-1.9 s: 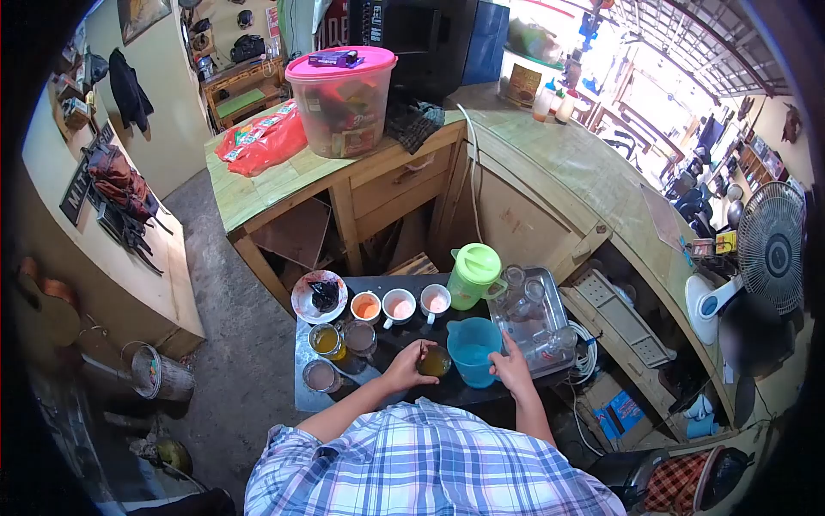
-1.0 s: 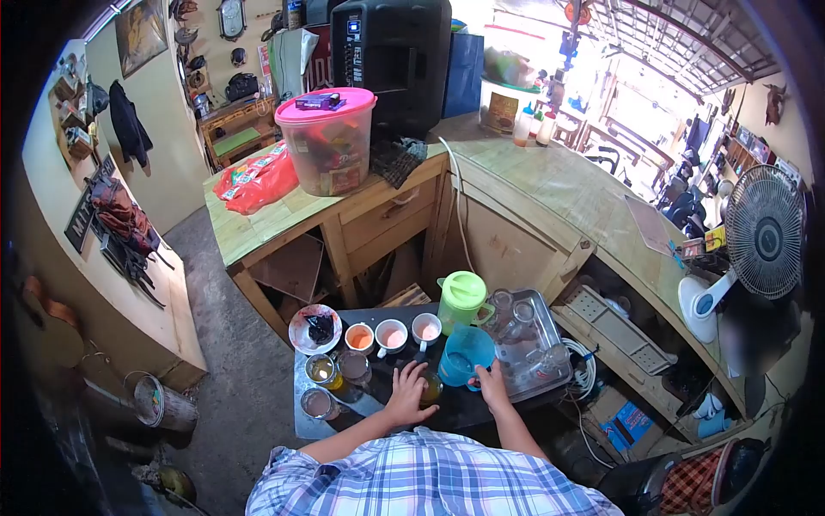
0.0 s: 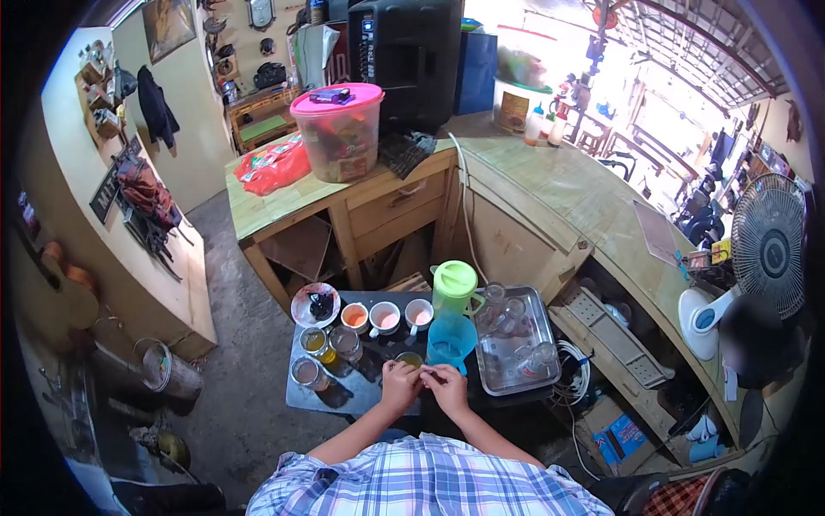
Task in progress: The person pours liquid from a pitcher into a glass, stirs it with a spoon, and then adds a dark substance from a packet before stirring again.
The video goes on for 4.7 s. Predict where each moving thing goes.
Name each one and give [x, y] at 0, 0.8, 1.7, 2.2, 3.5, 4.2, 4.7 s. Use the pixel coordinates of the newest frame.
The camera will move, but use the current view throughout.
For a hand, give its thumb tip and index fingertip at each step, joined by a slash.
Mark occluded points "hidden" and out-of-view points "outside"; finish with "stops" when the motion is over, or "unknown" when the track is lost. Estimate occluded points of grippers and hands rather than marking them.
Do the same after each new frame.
glass mug of yellow drink: [409, 365] [402, 367] [403, 370] [404, 370] [413, 383] stops
metal spoon: [429, 373] [405, 365] [402, 362] [405, 359] [414, 374] stops
left hand: [423, 380]/[424, 371] [403, 385]/[399, 348] [403, 387]/[407, 354] [403, 387]/[407, 357] [409, 398]/[419, 369] stops
right hand: [424, 375]/[425, 368] [409, 365]/[410, 364] [406, 360]/[407, 360] [410, 356]/[409, 354] [421, 375]/[419, 373] stops

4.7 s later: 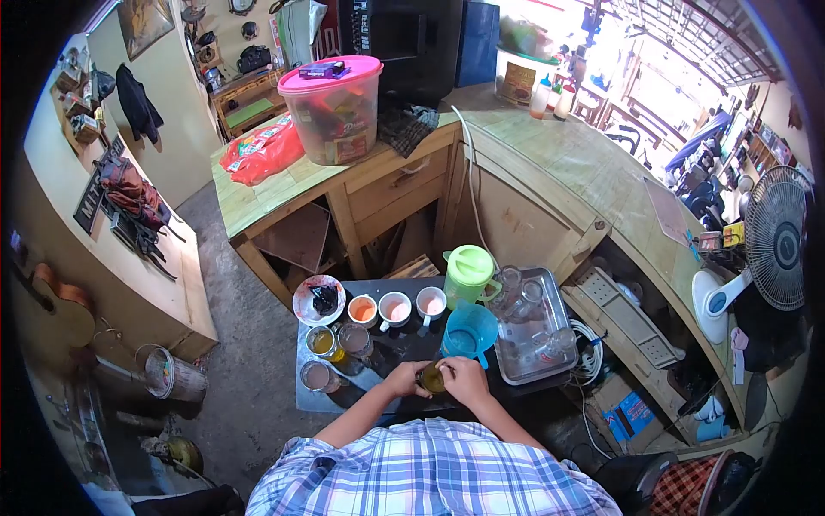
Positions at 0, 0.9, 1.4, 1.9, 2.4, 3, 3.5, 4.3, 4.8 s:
left hand: [430, 398]/[437, 365] [430, 397]/[438, 365] [428, 397]/[437, 366] [428, 397]/[437, 365] [428, 397]/[437, 365] [427, 397]/[436, 365] [429, 397]/[437, 365] [406, 375]/[398, 335] [334, 301]/[319, 277]
right hand: [443, 367]/[441, 366] [443, 373]/[442, 372] [441, 372]/[438, 373] [441, 367]/[439, 366] [443, 366]/[441, 365] [443, 366]/[440, 365] [441, 368]/[439, 366] [440, 374]/[439, 373] [470, 371]/[465, 368]

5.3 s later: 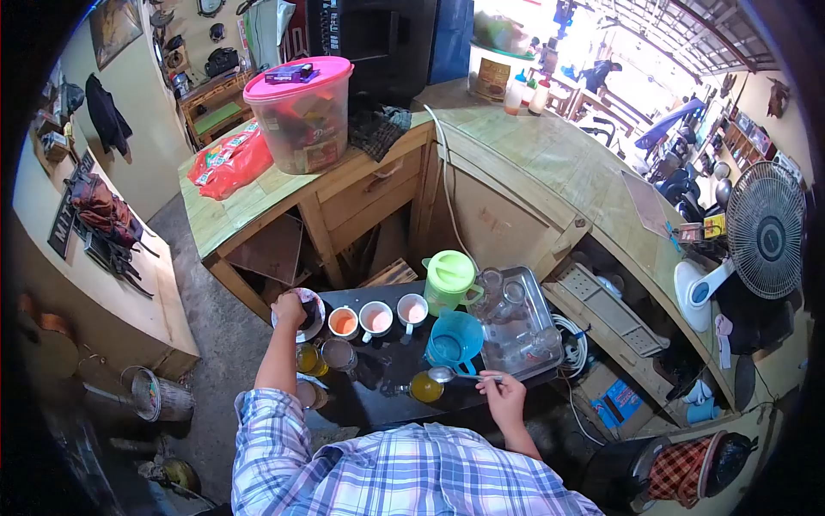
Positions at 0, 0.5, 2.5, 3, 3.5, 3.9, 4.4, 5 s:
metal spoon: [458, 375] [449, 350] [457, 354] [459, 355] [467, 353] [465, 355] [454, 362] [452, 364]
dark plastic packet: [308, 312] [305, 295] [415, 340] [420, 342] [387, 317] [392, 338] [421, 350] [428, 345]
left hand: [304, 316]/[295, 303] [296, 299]/[291, 287] [430, 350]/[412, 328] [436, 354]/[420, 328] [398, 329]/[379, 291] [412, 334]/[391, 323] [425, 354]/[417, 335] [416, 350]/[416, 333]
right hand: [486, 377]/[483, 371] [463, 391]/[451, 374] [468, 382]/[446, 381] [472, 382]/[450, 381] [479, 380]/[457, 380] [475, 384]/[454, 382] [467, 388]/[446, 386] [464, 388]/[443, 385]

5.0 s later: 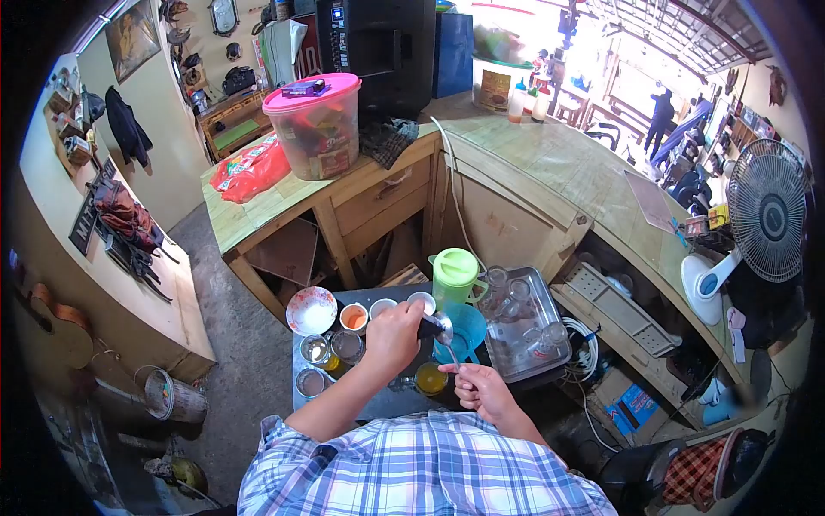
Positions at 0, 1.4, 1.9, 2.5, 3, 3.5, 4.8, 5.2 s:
metal spoon: [450, 346] hidden [442, 348] [463, 341] [464, 385] [454, 377] [452, 382] [444, 376]
dark plastic packet: [427, 326] [424, 324] [412, 322] [319, 302] [319, 316] stops
left hand: [416, 332]/[416, 314] [408, 332]/[410, 312] [402, 329]/[401, 311] [323, 305]/[307, 289] [400, 388]/[401, 368] [410, 381]/[410, 377] [412, 396]/[405, 394] [413, 408]/[411, 400]

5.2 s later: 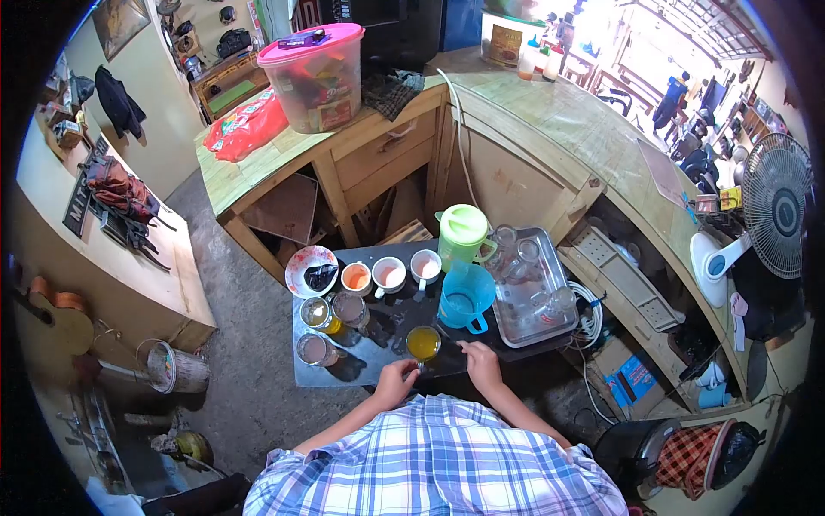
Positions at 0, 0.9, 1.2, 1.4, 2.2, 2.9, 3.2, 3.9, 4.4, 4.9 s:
metal spoon: [450, 339] [450, 340] [448, 337] [452, 348] [453, 345] [447, 340] [446, 334] [433, 322] [418, 338] [429, 318]
left hand: [417, 372]/[416, 365] [423, 364]/[404, 319] [422, 362]/[406, 314] [423, 363]/[400, 317] [423, 360]/[394, 317] [427, 350]/[394, 315] [428, 352]/[397, 322] [431, 354]/[394, 310] [428, 355]/[406, 311] [428, 356]/[406, 310]
right hand: [470, 353]/[462, 345] [469, 351]/[460, 344] [468, 353]/[459, 344] [474, 363]/[463, 355] [473, 356]/[464, 349] [467, 357]/[459, 348] [467, 353]/[458, 344] [453, 339]/[447, 327] [442, 341]/[434, 335] [448, 328]/[443, 323]

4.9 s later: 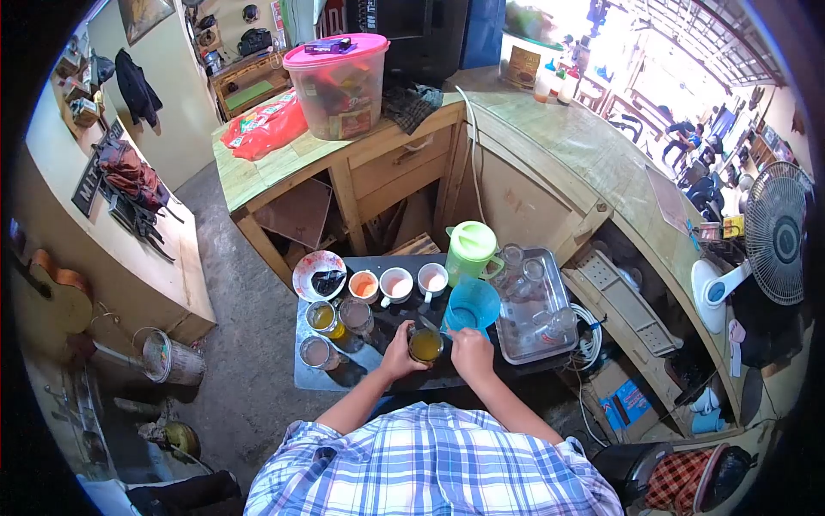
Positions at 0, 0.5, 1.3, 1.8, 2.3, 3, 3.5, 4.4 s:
metal spoon: [434, 329] [425, 338] [429, 350] [432, 337] [426, 352] [445, 345] [447, 340] hidden
right hand: [452, 340]/[448, 335] [441, 346]/[438, 343] [449, 353]/[445, 351] [454, 350]/[445, 344] [449, 357]/[438, 352] [464, 355]/[456, 352] [466, 354]/[457, 347] [424, 321]/[426, 322]

